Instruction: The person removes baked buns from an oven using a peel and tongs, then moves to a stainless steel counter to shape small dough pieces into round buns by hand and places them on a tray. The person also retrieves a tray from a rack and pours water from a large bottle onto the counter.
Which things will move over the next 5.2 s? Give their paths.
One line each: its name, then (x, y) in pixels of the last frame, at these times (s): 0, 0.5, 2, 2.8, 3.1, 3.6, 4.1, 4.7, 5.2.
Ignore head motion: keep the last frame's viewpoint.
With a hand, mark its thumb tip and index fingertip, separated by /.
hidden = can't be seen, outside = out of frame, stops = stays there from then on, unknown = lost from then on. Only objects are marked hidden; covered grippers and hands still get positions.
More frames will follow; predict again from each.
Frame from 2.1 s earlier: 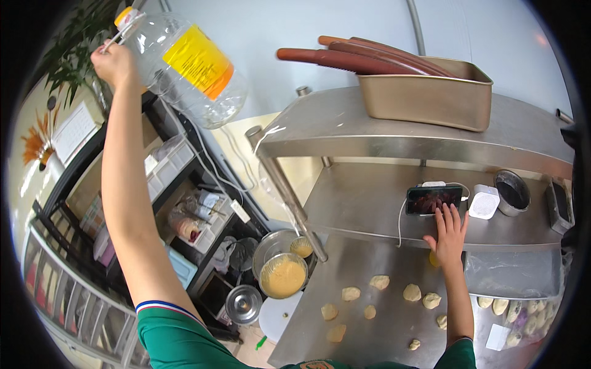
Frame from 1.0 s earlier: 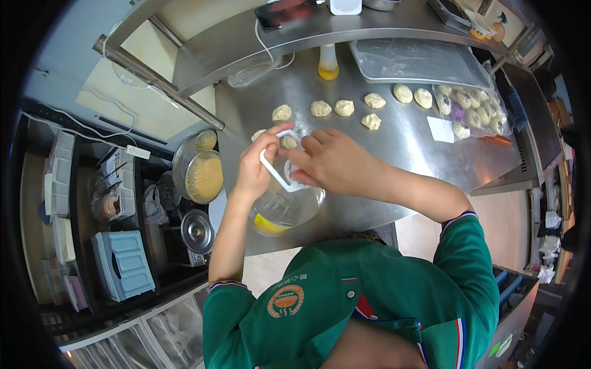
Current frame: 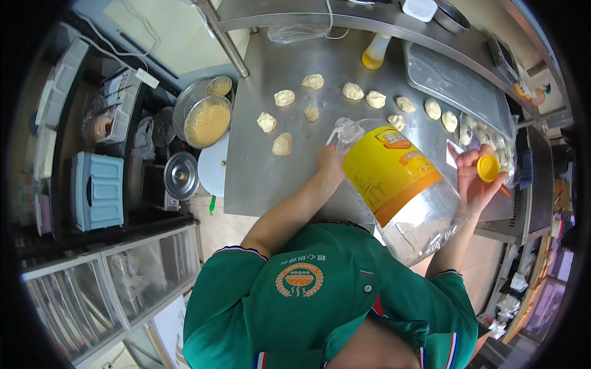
large clear plastic bottle with yellow label: (402, 189) (396, 113) (366, 86) (360, 82) (362, 83) (359, 82) (344, 82) stops
yellow bottle cap: (488, 167) (462, 106) (401, 60) (383, 43) (389, 52) (387, 51) (434, 95) (455, 73) (439, 33)
left hand: (331, 139)/(338, 137) (340, 134)/(343, 132) (311, 137)/(307, 134) (311, 129)/(306, 122) (314, 130)/(308, 121) (311, 122)/(305, 112) (301, 140)/(299, 136) (303, 178)/(303, 174) (295, 193)/(293, 191)
right hand: (507, 179)/(480, 155) (477, 120)/(463, 87) (403, 71)/(402, 52) (388, 50)/(383, 38) (389, 61)/(389, 47) (387, 61)/(387, 44) (423, 104)/(438, 86) (448, 73)/(456, 78) (434, 33)/(440, 31)

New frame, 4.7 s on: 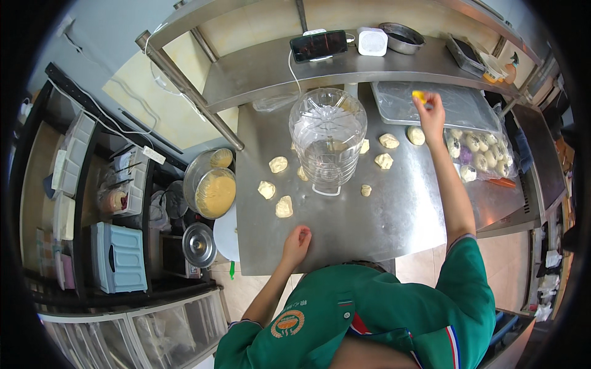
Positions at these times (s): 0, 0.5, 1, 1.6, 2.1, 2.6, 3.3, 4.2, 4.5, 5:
yellow bottle cap: (419, 96) (397, 62) hidden hidden (398, 62) stops
white dough scraper: (447, 171) (447, 171) (447, 171) (447, 171) (446, 172) (434, 231) (437, 323) outside outside outside
small dough scrap: (366, 190) (366, 190) (366, 190) (427, 198) (449, 197) (467, 196) stops
pale dough piece: (284, 207) (284, 207) (285, 202) (303, 217) (301, 222) stops
left hand: (308, 234)/(307, 230) (304, 249)/(302, 247) (295, 213)/(289, 199) (310, 233)/(306, 217) (338, 239)/(327, 218) (344, 235)/(332, 215) (387, 265)/(398, 255) (398, 288)/(396, 283) (415, 285)/(411, 281) (482, 329)/(484, 325)
right hand: (414, 98)/(424, 100) (393, 63)/(399, 58) (384, 215)/(386, 203) (426, 198)/(426, 187) (449, 193)/(453, 181) (427, 254)/(428, 236) (439, 326)/(436, 325) outside outside outside

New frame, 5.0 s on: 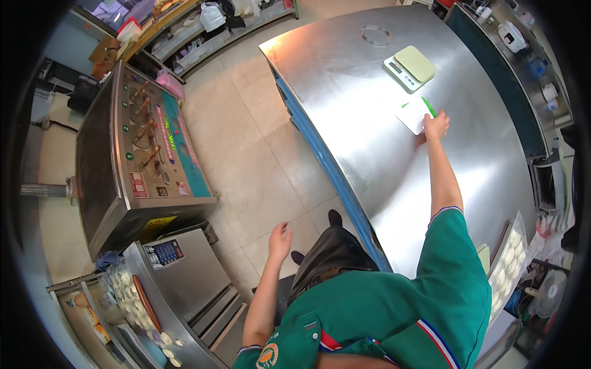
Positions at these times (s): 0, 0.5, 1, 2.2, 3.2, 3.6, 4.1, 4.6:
white dough scraper: (415, 115) (343, 188) (351, 201) hidden hidden hidden hidden hidden
green dough scraper: (428, 107) (342, 211) (353, 216) hidden hidden hidden hidden hidden
left hand: (290, 231)/(285, 223) (335, 195)/(334, 189) (348, 203)/(345, 198) (310, 354)/(313, 353) outside outside outside outside
right hand: (426, 114)/(438, 110) (354, 181)/(355, 163) (389, 193)/(387, 183) outside outside outside outside outside

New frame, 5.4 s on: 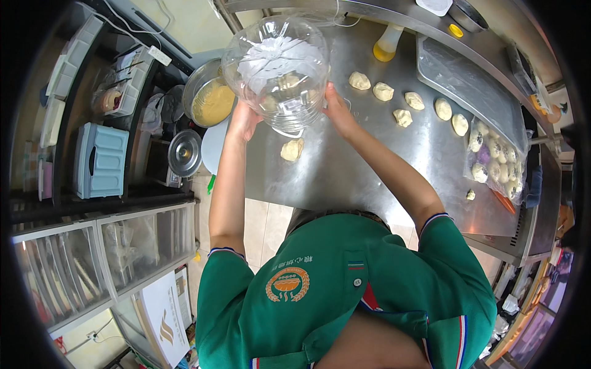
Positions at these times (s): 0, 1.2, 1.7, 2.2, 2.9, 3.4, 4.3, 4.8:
pale dough piece: (403, 117) (403, 117) (403, 117) (403, 117) (403, 117) (403, 117) (412, 142) (424, 153)
left hand: (240, 81)/(256, 81) (251, 142)/(257, 151) (339, 155)/(340, 155) (351, 158)/(351, 150) (291, 156)/(296, 147) (339, 190)/(337, 172) (363, 166)/(362, 140) (354, 194)/(352, 179)
right hand: (330, 82)/(318, 77) (362, 153)/(365, 145) (402, 174)/(406, 167) (414, 177)/(417, 171) (470, 179)/(473, 171) (383, 5)/outside (409, 150)/(411, 134) (348, 166)/(345, 149)

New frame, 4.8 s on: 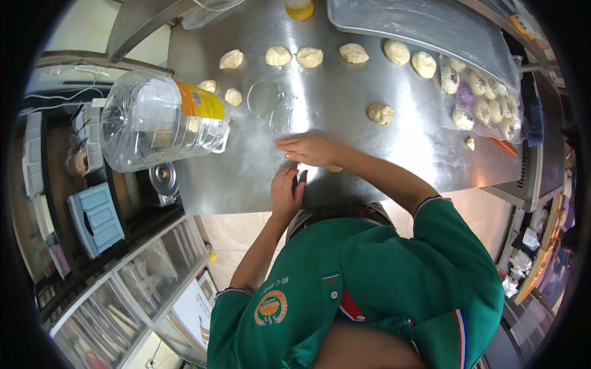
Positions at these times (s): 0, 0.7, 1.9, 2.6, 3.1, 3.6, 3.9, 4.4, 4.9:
pale dough piece: (334, 167) hidden (335, 124) (343, 142) (349, 156) (347, 154) (350, 152) (354, 149) (359, 146)
pale dough piece: (380, 113) (384, 160) hidden (388, 144) (394, 151) (406, 156) (402, 153) (396, 149) (391, 146)
left hand: (307, 183)/(300, 168) (331, 167)/(335, 143) (342, 124)/(337, 106) (346, 162)/(349, 149) (348, 160)/(350, 147) (351, 153)/(348, 138) (365, 118)/(361, 104) (364, 138)/(364, 127) (360, 146)/(360, 133)
right hand: (293, 154)/(286, 136) (381, 156)/(386, 134) (384, 129)/(394, 111) (379, 154)/(383, 138) (386, 159)/(392, 144) (395, 156)/(402, 144) (382, 123)/(391, 107) (383, 141)/(387, 127) (387, 148)/(391, 135)

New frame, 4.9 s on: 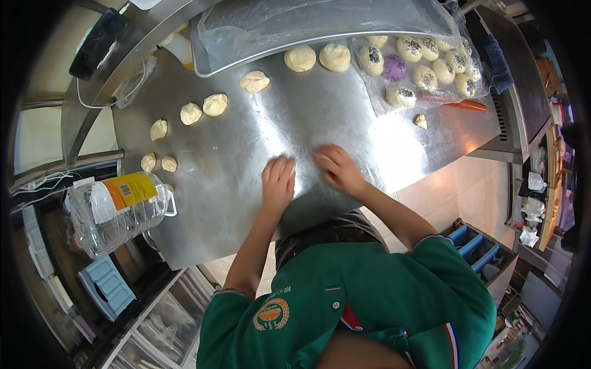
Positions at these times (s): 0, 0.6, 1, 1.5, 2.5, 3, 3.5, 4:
pale dough piece: (290, 173) (269, 166) (271, 160) (264, 136) (285, 154) (296, 163) (274, 174) (269, 153)
pale dough piece: (324, 160) (349, 140) (353, 136) hidden hidden (325, 157) (344, 154) (342, 129)
left hand: (295, 170)/(289, 158) (281, 157)/(271, 145) (282, 153)/(272, 141) (277, 133)/(265, 121) (299, 142)/(290, 131) (299, 157)/(291, 145) (285, 159)/(277, 150) (283, 150)/(273, 139)
right hand: (323, 163)/(321, 148) (339, 141)/(343, 125) (341, 137)/(349, 121) (322, 125)/(329, 104) (313, 139)/(312, 125) (322, 156)/(320, 142) (334, 157)/(335, 142) (330, 132)/(334, 119)

